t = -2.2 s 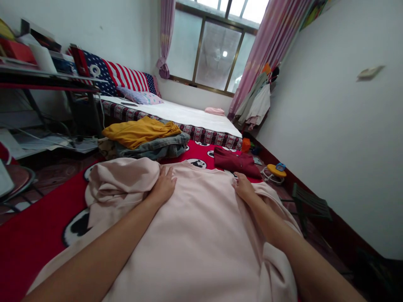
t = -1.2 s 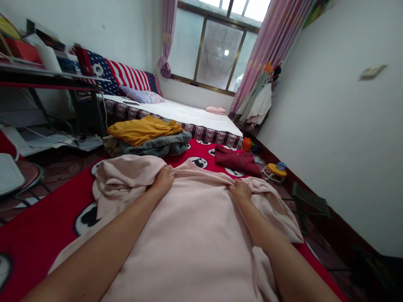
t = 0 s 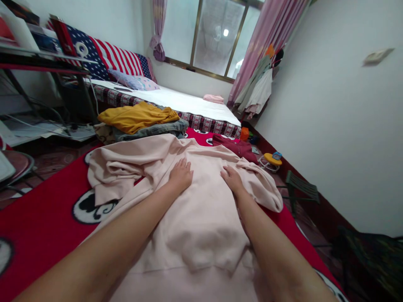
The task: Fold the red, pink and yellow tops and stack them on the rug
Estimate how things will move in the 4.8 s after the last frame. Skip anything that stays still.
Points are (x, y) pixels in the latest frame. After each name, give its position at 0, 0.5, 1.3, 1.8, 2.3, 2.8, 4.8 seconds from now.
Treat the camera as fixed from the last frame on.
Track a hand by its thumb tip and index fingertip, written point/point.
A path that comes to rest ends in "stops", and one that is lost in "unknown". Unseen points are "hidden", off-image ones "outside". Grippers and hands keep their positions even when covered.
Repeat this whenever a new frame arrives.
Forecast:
pale pink sweatshirt: (201, 206) (203, 212) (186, 212) (186, 212) hidden hidden (215, 205)
left hand: (192, 171)/(190, 163) (192, 176)/(189, 165) (192, 175)/(189, 165) (170, 186)/(173, 181) unknown
right hand: (224, 171)/(224, 167) (249, 182)/(251, 176) (205, 179)/(210, 171) (210, 178)/(211, 173) (213, 173)/(209, 176) (194, 189)/(195, 195) (261, 174)/(288, 169)

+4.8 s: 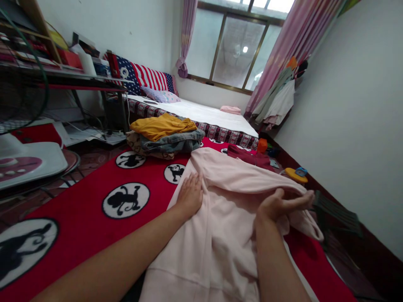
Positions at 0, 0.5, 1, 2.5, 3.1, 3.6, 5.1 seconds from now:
pale pink sweatshirt: (227, 218) (221, 210) (221, 204) (220, 208) (221, 208) (223, 201) (220, 193)
left hand: (200, 190)/(201, 176) (205, 192)/(206, 180) (206, 193)/(207, 182) (205, 192)/(209, 183) (206, 192)/(208, 183) (206, 193)/(208, 182) (210, 198)/(214, 186)
right hand: (279, 190)/(313, 187) (231, 164)/(230, 156) (219, 162)/(220, 164) (211, 171)/(214, 171) (215, 170)/(219, 175) (215, 150)/(216, 147) (206, 154)/(207, 154)

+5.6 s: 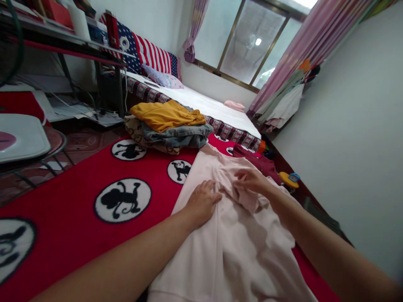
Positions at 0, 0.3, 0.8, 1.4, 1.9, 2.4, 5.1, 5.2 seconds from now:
pale pink sweatshirt: (230, 214) (234, 221) (236, 217) (234, 215) (231, 228) (232, 232) (234, 238) (236, 242)
left hand: (218, 200)/(221, 200) (220, 202)/(219, 205) (221, 204)/(221, 206) (222, 204)/(227, 200) (214, 195)/(222, 197) (216, 200)/(225, 198) (192, 165)/(195, 161) (180, 159)/(186, 156)
right hand: (235, 182)/(235, 176) (233, 194)/(232, 191) (247, 179)/(255, 169) (248, 175)/(254, 165) (230, 240)/(217, 231) (231, 293)/(208, 286) (348, 146)/(312, 153) (343, 149)/(297, 158)

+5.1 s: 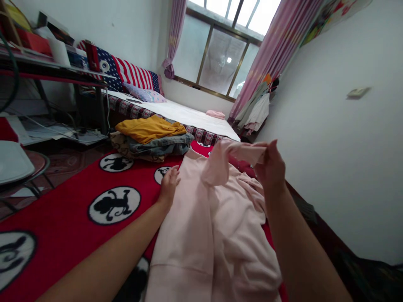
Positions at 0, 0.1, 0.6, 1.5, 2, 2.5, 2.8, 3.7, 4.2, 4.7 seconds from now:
pale pink sweatshirt: (211, 218) (211, 218) (203, 214) (213, 221) (219, 218) (211, 216) (211, 215) (212, 219) (214, 223) (212, 223)
left hand: (175, 168)/(178, 165) (164, 164)/(170, 162) (176, 176)/(171, 178) (180, 230)/(188, 218) (184, 222)/(175, 227) (204, 167)/(203, 158) (201, 158)/(200, 155) (203, 198)/(203, 186) (202, 198)/(203, 186) (199, 190)/(205, 173)
right hand: (273, 139)/(255, 147) (267, 141)/(246, 151) (217, 178)/(208, 186) (220, 186)/(215, 182) (230, 184)/(225, 179) (212, 189)/(207, 187) (211, 187)/(207, 184) (216, 188)/(214, 182) (262, 194)/(270, 189) unknown

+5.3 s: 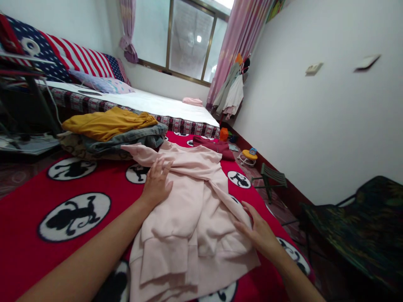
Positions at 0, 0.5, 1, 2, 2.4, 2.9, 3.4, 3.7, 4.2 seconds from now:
pale pink sweatshirt: (192, 210) (188, 209) (188, 206) (186, 199) (185, 193) (184, 200) (181, 213) stops
left hand: (171, 180)/(173, 161) (172, 168)/(175, 158) (180, 154)/(175, 152) (199, 193)/(201, 183) (198, 195)/(201, 189) (196, 195)/(200, 188) (196, 194)/(199, 189) (203, 192)/(213, 188) (203, 190)/(210, 191)
right hand: (236, 219)/(239, 201) (241, 243)/(240, 239) (238, 238)/(235, 241) (211, 168)/(210, 163) (208, 148)/(208, 147) (198, 151)/(199, 147) (223, 204)/(217, 199) (246, 252)/(237, 241) (245, 252)/(239, 252)

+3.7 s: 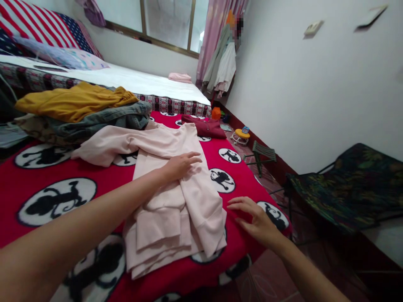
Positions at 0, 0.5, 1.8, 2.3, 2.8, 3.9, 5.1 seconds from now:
pale pink sweatshirt: (173, 189) (172, 187) (172, 186) (172, 186) (167, 183) (176, 190) (182, 181)
left hand: (193, 168)/(204, 164) (194, 167)/(200, 167) (165, 191)/(167, 191) (104, 164)/(99, 160) (101, 116)/(91, 113) (181, 157)/(181, 153) (173, 166)/(182, 160)
right hand: (235, 216)/(227, 208) (233, 215)/(228, 216) (183, 203)/(181, 208) (172, 195)/(169, 179) (179, 184)/(176, 175) (200, 173)/(199, 160) (193, 129)/(198, 129)

